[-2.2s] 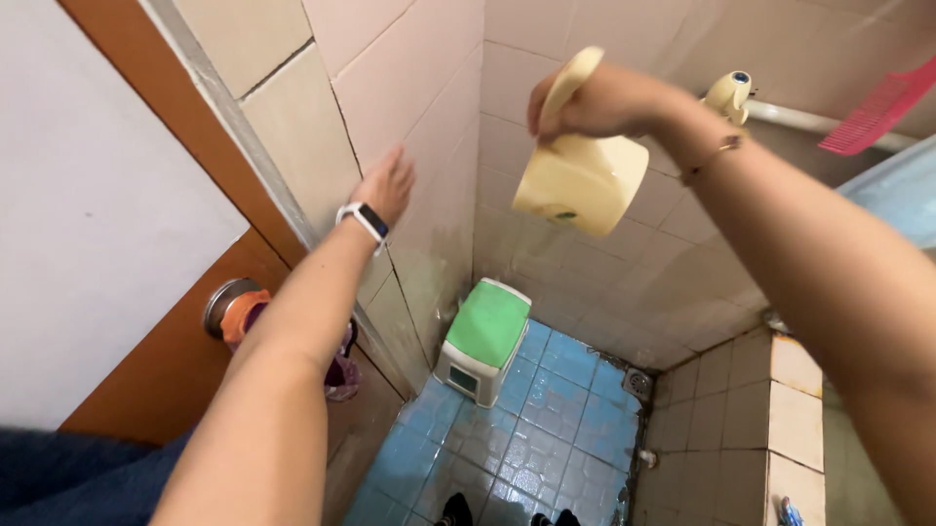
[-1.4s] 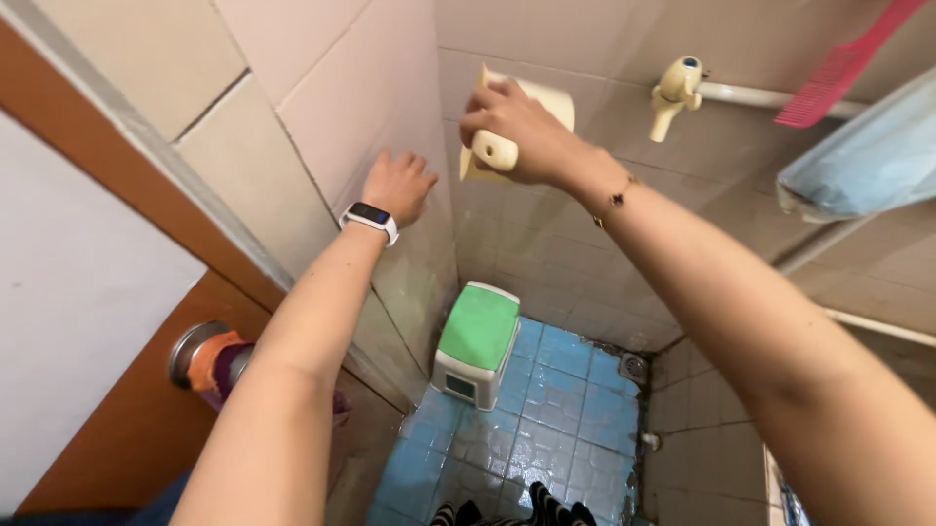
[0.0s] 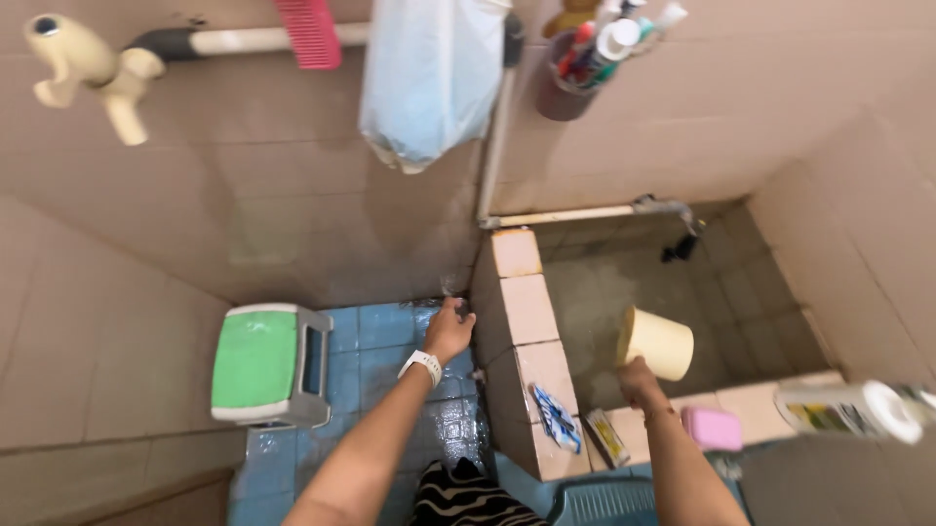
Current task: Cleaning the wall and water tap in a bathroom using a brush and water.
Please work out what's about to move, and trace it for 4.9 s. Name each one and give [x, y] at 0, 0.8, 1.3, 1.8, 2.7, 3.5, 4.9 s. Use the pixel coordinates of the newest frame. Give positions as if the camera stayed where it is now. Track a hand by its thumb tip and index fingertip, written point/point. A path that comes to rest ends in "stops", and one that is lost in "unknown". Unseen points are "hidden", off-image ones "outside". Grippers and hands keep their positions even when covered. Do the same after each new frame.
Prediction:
pale yellow plastic water dipper: [655, 343] [458, 209] [398, 275] [82, 191] outside [573, 316] [562, 295]
left hand: [474, 314]/[459, 302] [396, 243]/[377, 233] [249, 291]/[238, 286] [59, 240]/[37, 213] outside [310, 340]/[283, 311] [416, 390]/[397, 366]
right hand: [612, 363]/[617, 372] [467, 213]/[465, 217] [409, 258]/[415, 263] [93, 249]/[103, 255] outside [557, 349]/[572, 346] [574, 351]/[573, 350]

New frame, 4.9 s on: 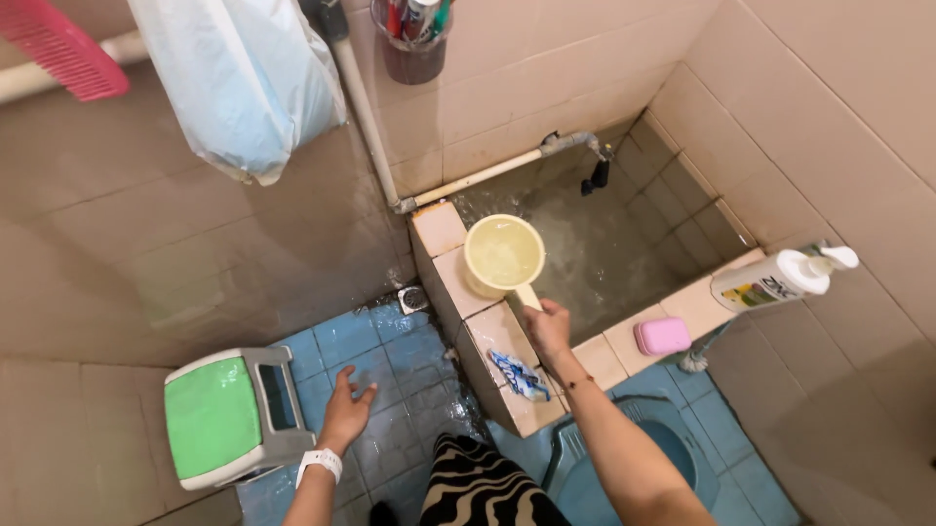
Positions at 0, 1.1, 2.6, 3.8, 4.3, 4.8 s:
pale yellow plastic water dipper: [503, 256] [464, 319] stops
scrub brush with white and yellow bristles: [555, 394] [555, 394] [573, 407] hidden [561, 401] [568, 385]
blue and white detergent packet: [518, 376] [518, 376] [518, 376] [560, 368] [545, 332] [555, 332]
left hand: [373, 385]/[350, 365] [401, 433]/[400, 419] [569, 386]/[563, 367] [533, 368]/[532, 343] [543, 355]/[534, 332] [548, 348]/[537, 337]
right hand: [525, 309]/[524, 309] [549, 465]/[559, 466] [586, 412]/[582, 401] [566, 379]/[579, 374] [561, 345]/[557, 339] [572, 408]/[579, 375]

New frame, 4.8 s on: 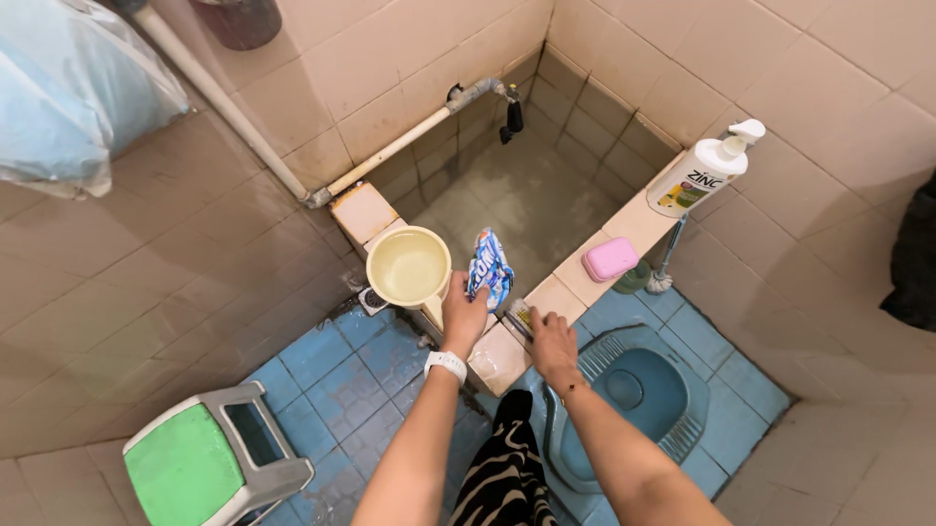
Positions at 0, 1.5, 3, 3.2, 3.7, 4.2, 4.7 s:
scrub brush with white and yellow bristles: [521, 319] outside outside outside outside outside [664, 291]
blue and white detergent packet: [490, 269] outside outside outside outside [764, 235] [617, 287]
left hand: [486, 285]/[473, 279] outside outside outside outside [838, 164]/[794, 181] [623, 263]/[613, 259]
right hand: [532, 340]/[531, 307] outside outside outside outside outside [694, 277]/[672, 277]

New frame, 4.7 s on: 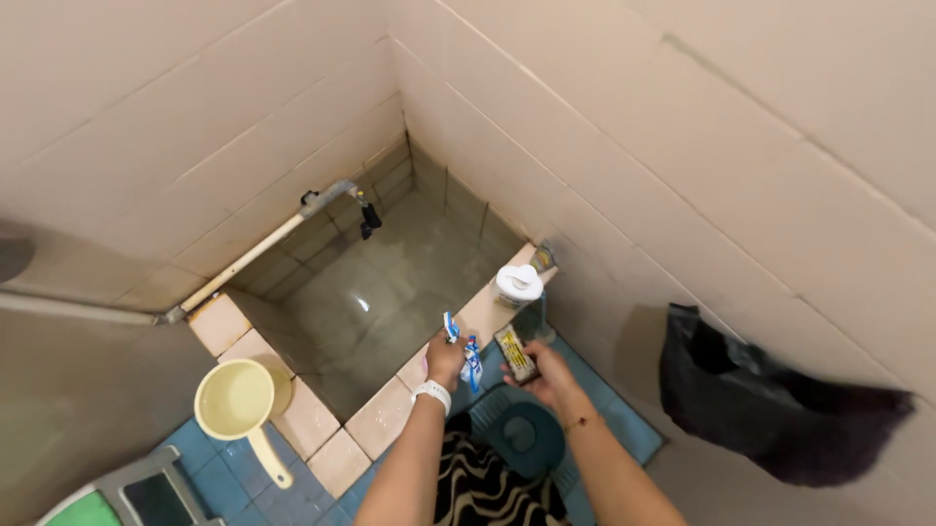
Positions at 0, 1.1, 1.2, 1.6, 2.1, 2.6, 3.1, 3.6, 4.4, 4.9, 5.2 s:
scrub brush with white and yellow bristles: [515, 354] [480, 319] [501, 340] stops
blue and white detergent packet: [467, 355] [472, 337] [473, 338] [462, 327] [488, 356] stops
black plastic bag: [775, 409] [775, 409] [775, 409] [775, 409] [775, 409] [735, 395] [751, 406] [815, 453] outside outside outside
left hand: [465, 335]/[461, 329] [457, 324]/[454, 322] [458, 322]/[443, 320] [473, 328]/[447, 321] [692, 324]/[656, 307] [705, 339]/[700, 328] [709, 353]/[689, 341] [701, 356]/[649, 325] [84, 448]/[2, 423] outside outside
right hand: [525, 347]/[510, 346] [492, 331]/[505, 330] [497, 330]/[508, 330] [528, 357]/[535, 352] [873, 405]/[892, 403] [887, 399]/[893, 394] [908, 413]/[905, 411] [886, 416]/[885, 415] [126, 509]/[155, 480] outside outside

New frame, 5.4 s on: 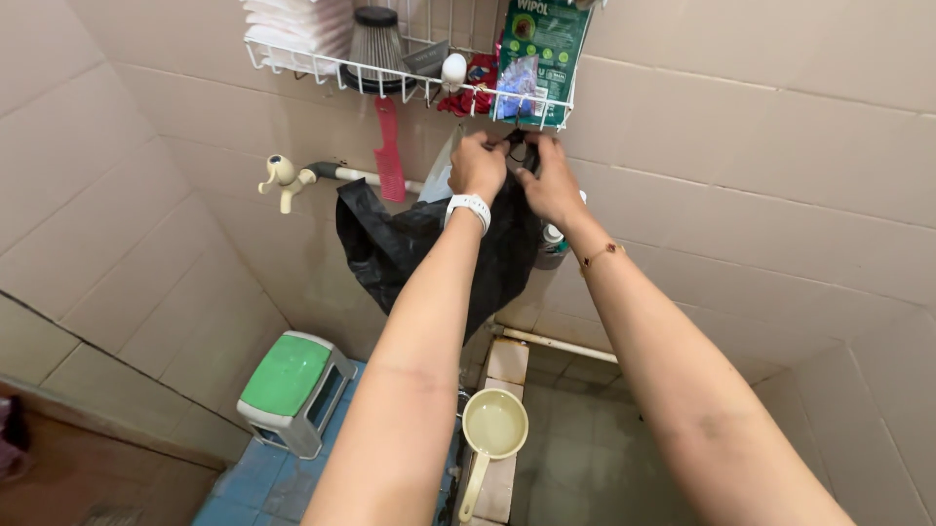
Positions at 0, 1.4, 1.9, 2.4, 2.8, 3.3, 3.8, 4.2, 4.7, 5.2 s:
pale yellow plastic water dipper: [494, 424] [492, 413] [499, 422] outside outside outside hidden hidden hidden hidden
left hand: [507, 146]/[502, 146] [474, 432]/[459, 432] [486, 440]/[472, 433] outside/[680, 512] outside outside unknown
right hand: [520, 170]/[529, 138] [526, 424]/[528, 397] [563, 443]/[565, 420] outside/[727, 522] outside outside unknown

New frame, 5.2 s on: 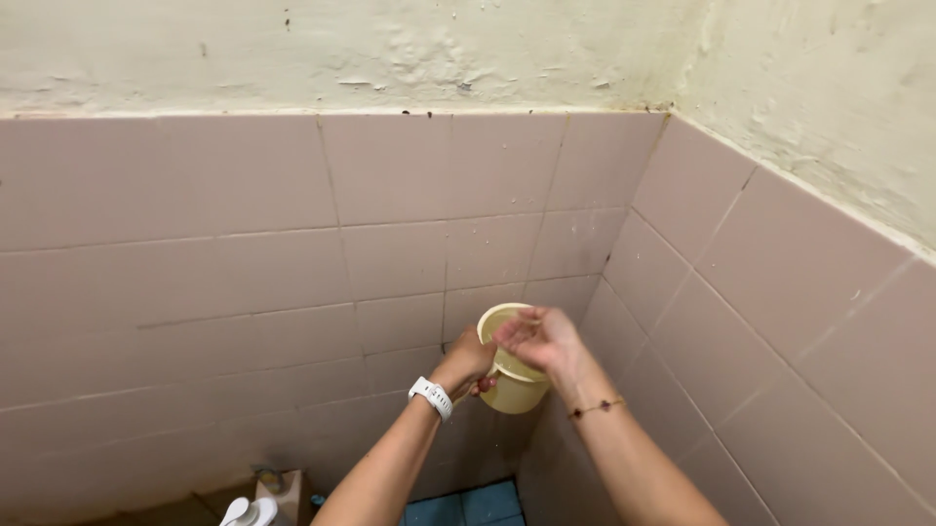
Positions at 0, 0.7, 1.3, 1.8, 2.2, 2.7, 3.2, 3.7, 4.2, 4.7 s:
pale yellow plastic water dipper: [513, 357] [438, 385] [400, 420] [358, 407] [367, 428] [437, 379] [527, 406] [505, 387] [414, 401] [382, 376]
left hand: [492, 342]/[494, 346] [405, 384]/[415, 381] [364, 420]/[375, 415] [329, 412]/[337, 413] [332, 429]/[346, 426] [411, 378]/[421, 378] [496, 393]/[502, 396] [476, 384]/[473, 382] [384, 407]/[384, 401] [354, 385]/[347, 383]
right hand: [528, 307]/[519, 309] [473, 226]/[461, 233] [397, 272]/[377, 270] [367, 347]/[358, 354] [389, 306]/[369, 298] [457, 315]/[452, 321] [577, 288]/[563, 276] [504, 356]/[490, 362] [413, 218]/[390, 220] [374, 362]/[364, 363]

